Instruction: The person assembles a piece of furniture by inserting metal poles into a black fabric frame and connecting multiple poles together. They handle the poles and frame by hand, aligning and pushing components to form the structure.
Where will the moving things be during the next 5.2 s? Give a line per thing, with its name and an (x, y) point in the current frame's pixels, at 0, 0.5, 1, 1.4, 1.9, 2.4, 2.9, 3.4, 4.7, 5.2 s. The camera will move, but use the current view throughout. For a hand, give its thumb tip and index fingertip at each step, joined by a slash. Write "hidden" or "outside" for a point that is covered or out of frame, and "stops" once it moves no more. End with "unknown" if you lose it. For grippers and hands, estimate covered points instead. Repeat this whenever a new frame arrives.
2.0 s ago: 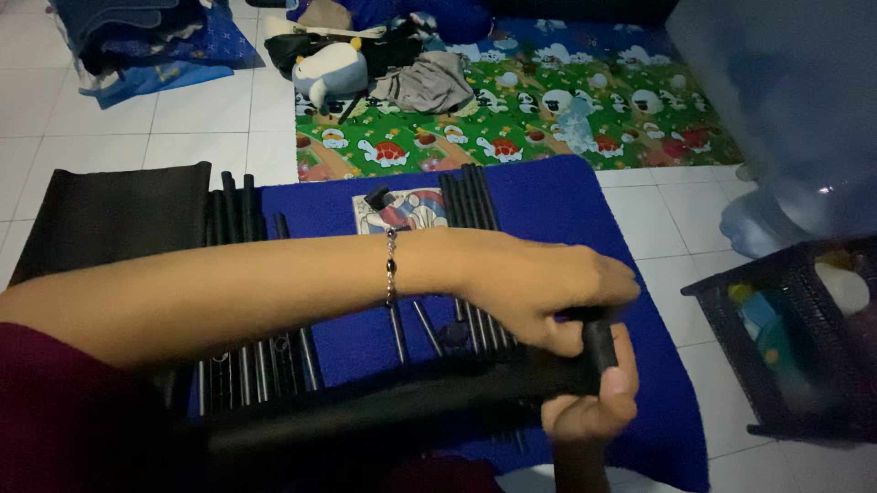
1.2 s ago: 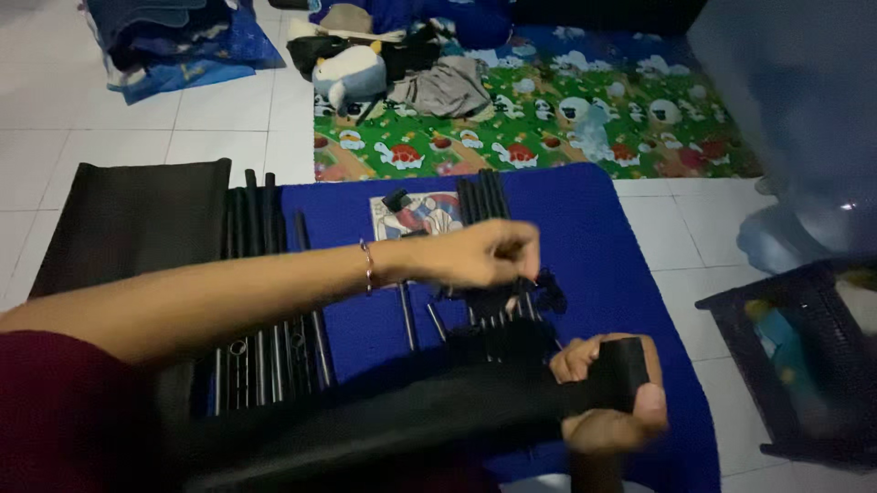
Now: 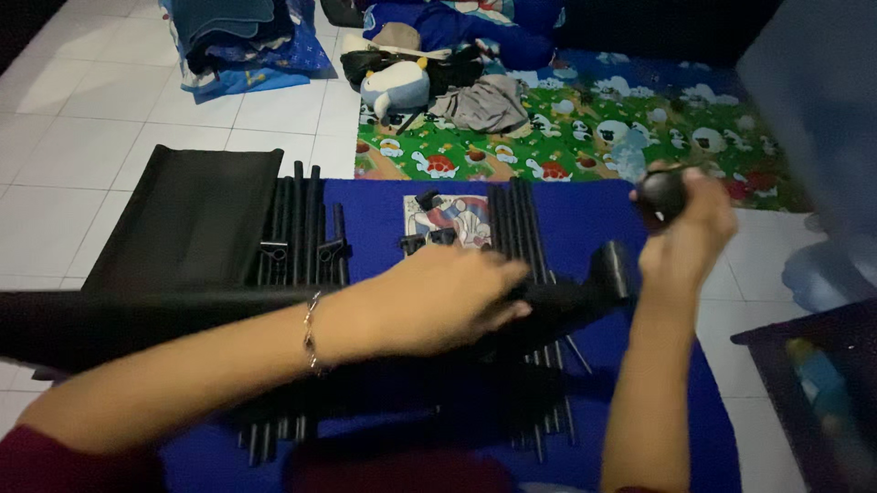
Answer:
black fabric shelf panel with pole frame: (302, 342) (283, 336) (284, 334) (274, 274) (314, 276) (325, 257) (265, 264) (268, 257) (159, 357) (289, 238)
black plastic foot cap: (662, 194) (626, 231) (593, 265) (569, 290) stops
black plastic foot cap: hidden hidden hidden hidden hidden (523, 306) (528, 285) (564, 313) hidden (568, 331)
left hand: (518, 316)/(504, 285) (501, 307)/(485, 280) (478, 293)/(484, 264) (386, 177)/(363, 143) (354, 64)/(342, 21) (488, 313)/(555, 268) (510, 284)/(529, 269) (487, 241)/(516, 229) (642, 61)/outside (567, 254)/(586, 215)
right hand: (680, 181)/(667, 179) (559, 259)/(575, 252) (547, 320)/(551, 287) (503, 351)/(502, 329) (554, 321)/(552, 339) (505, 308)/(506, 283) (512, 296)/(502, 300) (552, 311)/(554, 304) (323, 406)/(315, 341) outside/(324, 383)

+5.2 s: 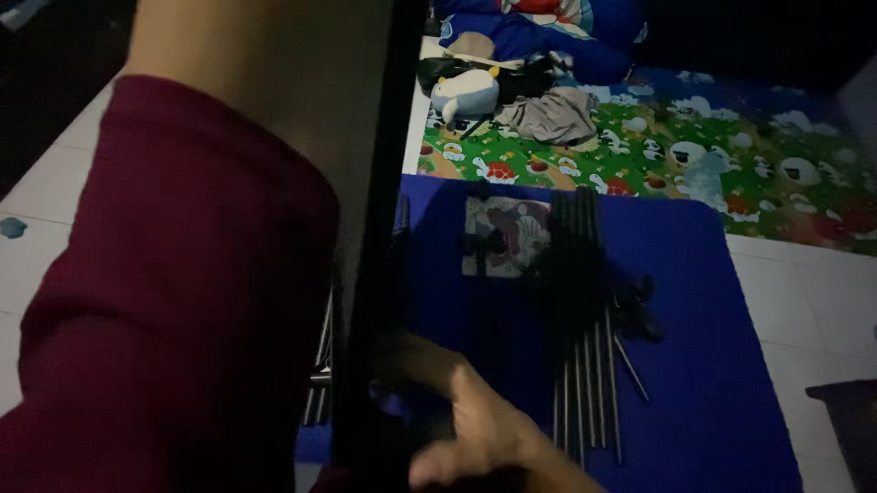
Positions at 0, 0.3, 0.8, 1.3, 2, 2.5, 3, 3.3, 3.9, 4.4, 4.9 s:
black fabric shelf panel with pole frame: (370, 205) (406, 218) (501, 154) (507, 165) (467, 159) (487, 157) (478, 154) (465, 157) (464, 164) (462, 169) (428, 106)
black plastic foot cap: hidden (488, 424) (555, 315) (519, 311) (531, 290) (520, 313) (527, 300) (597, 270) (634, 334) (638, 338) (646, 345)
left hand: (635, 253)/(659, 217) (595, 217)/(615, 174) (543, 235)/(563, 174) (496, 335)/(487, 279) (494, 334)/(488, 286) (473, 331)/(479, 291) (476, 330)/(480, 289) (455, 293)/(465, 255) (434, 283)/(459, 241) (440, 258)/(423, 229) (298, 13)/outside
right hand: (412, 469)/(389, 340) (447, 435)/(426, 393) (503, 328)/(510, 287) (490, 326)/(502, 298) (502, 316)/(494, 304) (489, 319)/(501, 303) (496, 323)/(500, 317) (570, 271)/(576, 257) (621, 339)/(641, 326) (589, 327)/(621, 304) (476, 345)/(502, 294)

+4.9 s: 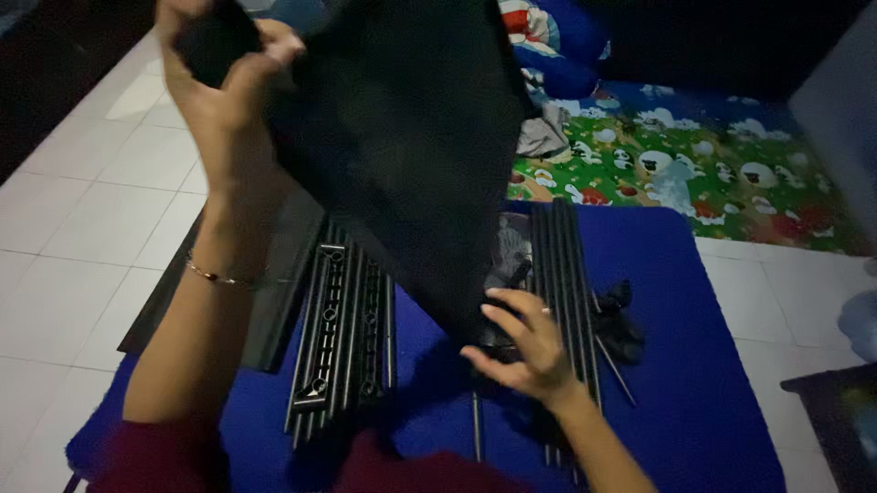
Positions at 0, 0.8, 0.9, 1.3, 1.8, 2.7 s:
black fabric shelf panel with pole frame: (404, 137) (569, 261) (553, 343) (612, 260) (567, 316) (474, 373)
left hand: (283, 61)/outside (359, 169)/(353, 178) (370, 173)/(377, 182) (394, 157)/(415, 149) (385, 199)/(397, 169) (432, 252)/(411, 225)
right hand: (462, 359)/(484, 308) (432, 353)/(379, 370) (434, 277)/(388, 276) (408, 111)/(340, 66) (380, 165)/(327, 116) (434, 260)/(425, 229)

